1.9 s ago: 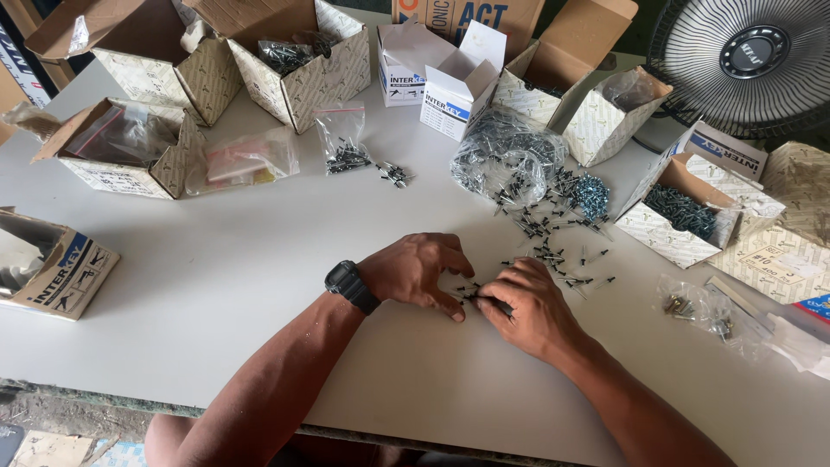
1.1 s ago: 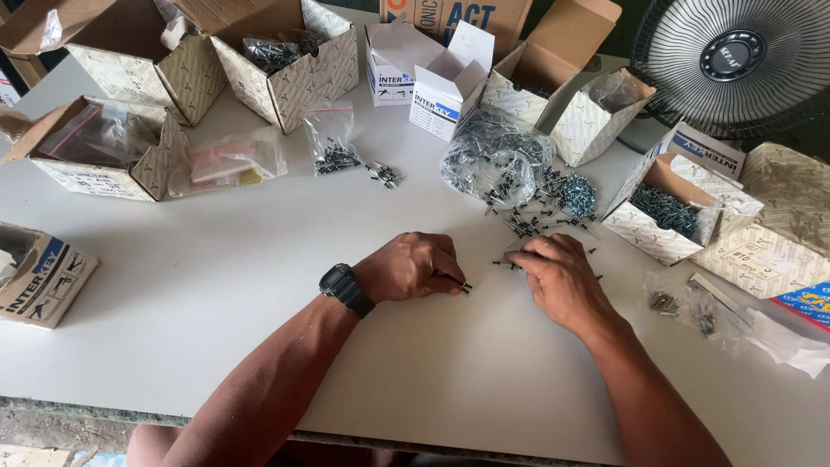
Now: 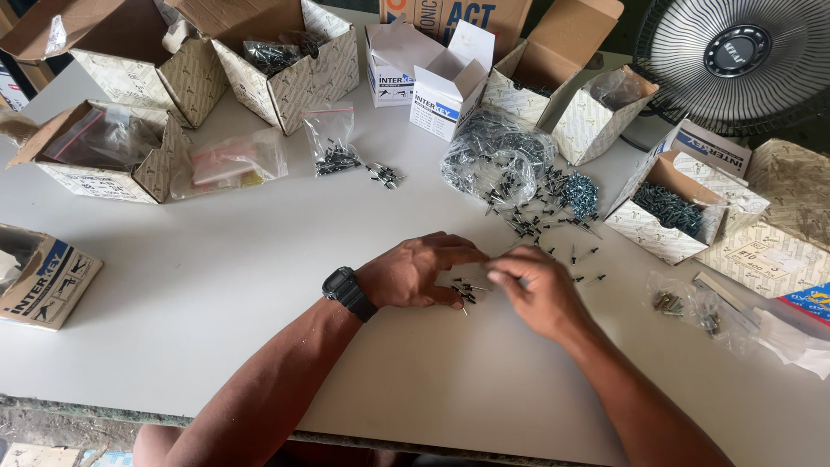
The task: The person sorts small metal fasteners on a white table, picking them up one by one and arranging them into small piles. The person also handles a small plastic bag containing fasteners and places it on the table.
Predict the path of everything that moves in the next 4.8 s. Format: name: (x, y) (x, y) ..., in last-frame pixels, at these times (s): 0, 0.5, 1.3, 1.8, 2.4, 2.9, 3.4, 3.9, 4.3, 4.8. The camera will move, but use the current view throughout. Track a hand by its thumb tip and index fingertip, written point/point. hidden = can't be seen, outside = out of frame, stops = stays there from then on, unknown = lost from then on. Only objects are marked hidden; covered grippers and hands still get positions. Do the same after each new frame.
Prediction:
small bunch of black and silver rivets: (463, 291) (471, 296) (453, 272) (462, 285) (454, 282) (453, 282) (457, 285) (367, 205) (354, 188) (357, 192)
scattering of loose black and silver rivets: (542, 236) (546, 253) (543, 243) stops
left hand: (468, 307)/(487, 263) (464, 304)/(481, 300) (454, 276)/(463, 274) (462, 282)/(471, 281) (445, 305)/(458, 274) (449, 288)/(452, 280) (451, 291)/(455, 287) (359, 204)/(367, 202) (345, 184)/(354, 182) (333, 183)/(351, 172)
right hand: (496, 268)/(483, 265) (563, 262)/(556, 253) (495, 281)/(492, 278) (466, 296)/(479, 271) (466, 289)/(463, 268) (464, 290)/(456, 276) (468, 292)/(462, 282) (369, 211)/(366, 205) (359, 190)/(353, 186) (357, 202)/(356, 184)

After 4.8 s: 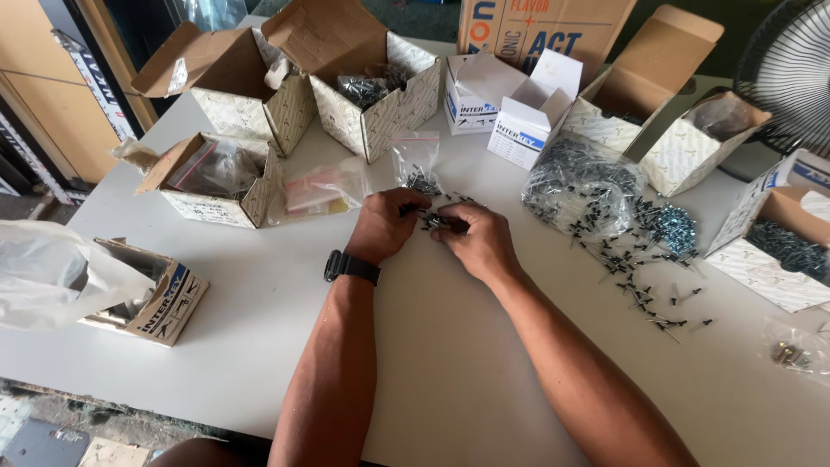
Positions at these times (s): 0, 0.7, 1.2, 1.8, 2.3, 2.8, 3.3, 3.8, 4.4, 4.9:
small bunch of black and silver rivets: hidden hidden hidden hidden hidden hidden (564, 286) (570, 299) (568, 310) (576, 313)
scattering of loose black and silver rivets: (638, 278) (638, 278) (638, 278) (638, 278) (615, 259) (605, 264) (622, 268) (629, 257) (642, 266) (642, 266)
left hand: (413, 211)/(431, 201) (429, 232)/(440, 208) (441, 241)/(449, 209) (534, 290)/(538, 278) (538, 286)/(549, 269) (560, 322)/(576, 285) (548, 316)/(545, 297) (556, 310)/(562, 290) (550, 304)/(544, 302) (550, 303)/(548, 302)
right hand: (436, 231)/(436, 213) (448, 234)/(447, 214) (495, 214)/(497, 203) (605, 311)/(621, 271) (588, 313)/(602, 264) (576, 327)/(593, 268) (580, 316)/(602, 267) (585, 300)/(589, 289) (590, 313)/(592, 313) (597, 289)/(594, 282)

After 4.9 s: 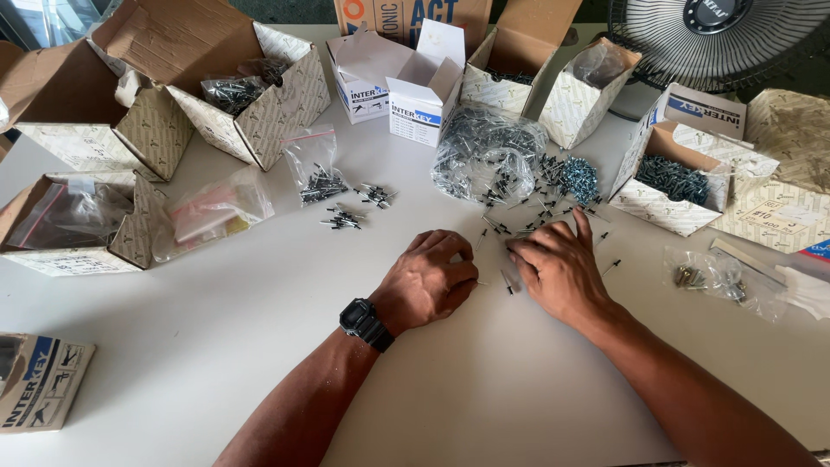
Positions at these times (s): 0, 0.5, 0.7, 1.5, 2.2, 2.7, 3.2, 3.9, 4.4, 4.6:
small bunch of black and silver rivets: (501, 283) (504, 280) (498, 278) (493, 281) (485, 282) stops
left hand: (472, 281)/(470, 280) (469, 274)/(468, 273) (469, 279)/(468, 281) (477, 293)/(484, 293) (474, 293)/(473, 291) (471, 285)/(469, 277) (455, 296)/(460, 288) (455, 289)/(457, 289) (441, 304)/(453, 297) (466, 295)/(472, 287)
right hand: (516, 255)/(513, 248) (523, 277)/(515, 264) (506, 294)/(510, 265) (506, 269)/(509, 270) (482, 315)/(492, 282) (502, 273)/(496, 268) (487, 291)/(481, 277) (504, 286)/(487, 275) stops

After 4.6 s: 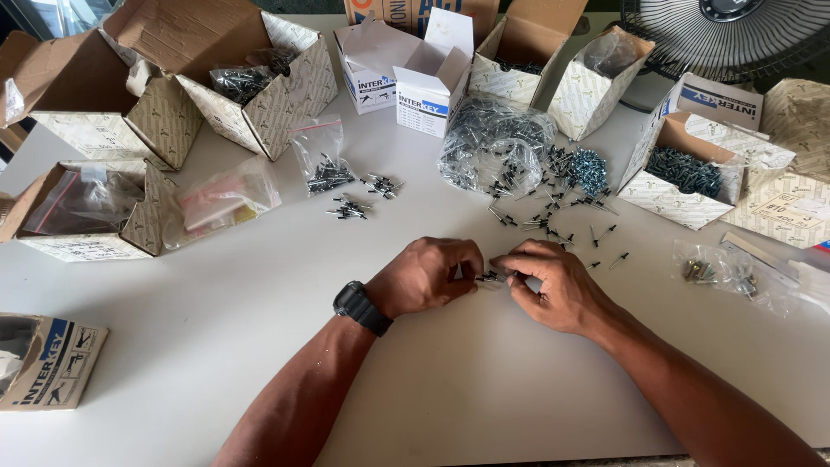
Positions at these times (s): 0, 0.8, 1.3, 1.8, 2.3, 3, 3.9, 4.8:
left hand: (472, 284)/(478, 276) (460, 288)/(475, 260) (461, 286)/(475, 261) (461, 286)/(474, 272) (461, 284)/(480, 266) (461, 284)/(481, 259) (470, 284)/(483, 264) (465, 284)/(480, 256)
right hand: (511, 278)/(492, 265) (516, 276)/(495, 265) (515, 275)/(494, 263) (509, 270)/(492, 261) (508, 269)/(494, 263) (497, 279)/(491, 263) (493, 279)/(489, 273) (502, 220)/(495, 207)

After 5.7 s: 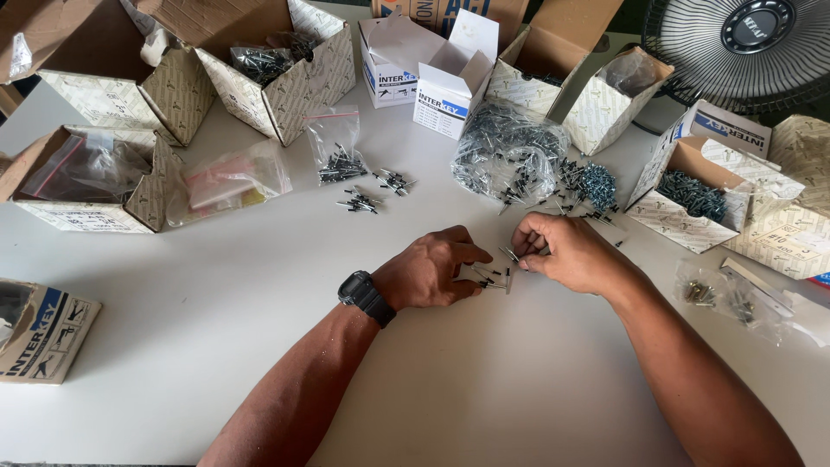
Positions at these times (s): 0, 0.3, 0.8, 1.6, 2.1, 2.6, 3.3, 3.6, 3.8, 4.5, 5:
right hand: (529, 264)/(520, 249) (531, 261)/(521, 245) (521, 283)/(515, 250) (524, 278)/(515, 248) (525, 277)/(515, 250) (520, 217)/(515, 202) (517, 221)/(512, 214) (514, 236)/(510, 232) (516, 250)/(511, 248) (503, 294)/(499, 258) (496, 290)/(488, 269)

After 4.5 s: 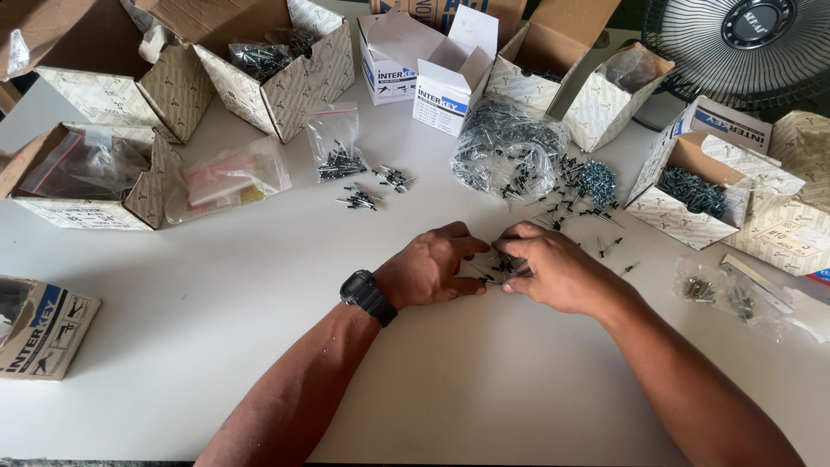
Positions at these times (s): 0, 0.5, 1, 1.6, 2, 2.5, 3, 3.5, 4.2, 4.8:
small bunch of black and silver rivets: (499, 267) (489, 270) (409, 252) (333, 228) (332, 220) (336, 224) (337, 226) stops
scattering of loose black and silver rivets: (571, 228) (571, 228) (571, 228) (571, 228) (571, 228) (571, 228) (571, 228) (587, 246) (575, 240) (559, 229)
left hand: (481, 287)/(487, 256) (476, 274)/(485, 264) (406, 261)/(406, 247) (326, 228)/(329, 216) (326, 223)/(327, 213) (321, 214)/(323, 206) (337, 236)/(335, 203) (491, 270)/(505, 245) (488, 267)/(504, 245) (528, 257)/(544, 236)
right hand: (502, 290)/(497, 254) (495, 287)/(486, 266) (412, 260)/(407, 253) (339, 230)/(331, 222) (342, 226)/(333, 219) (369, 221)/(362, 216) (413, 264)/(406, 253) (554, 267)/(593, 218) (533, 264)/(563, 215) (529, 278)/(534, 233)

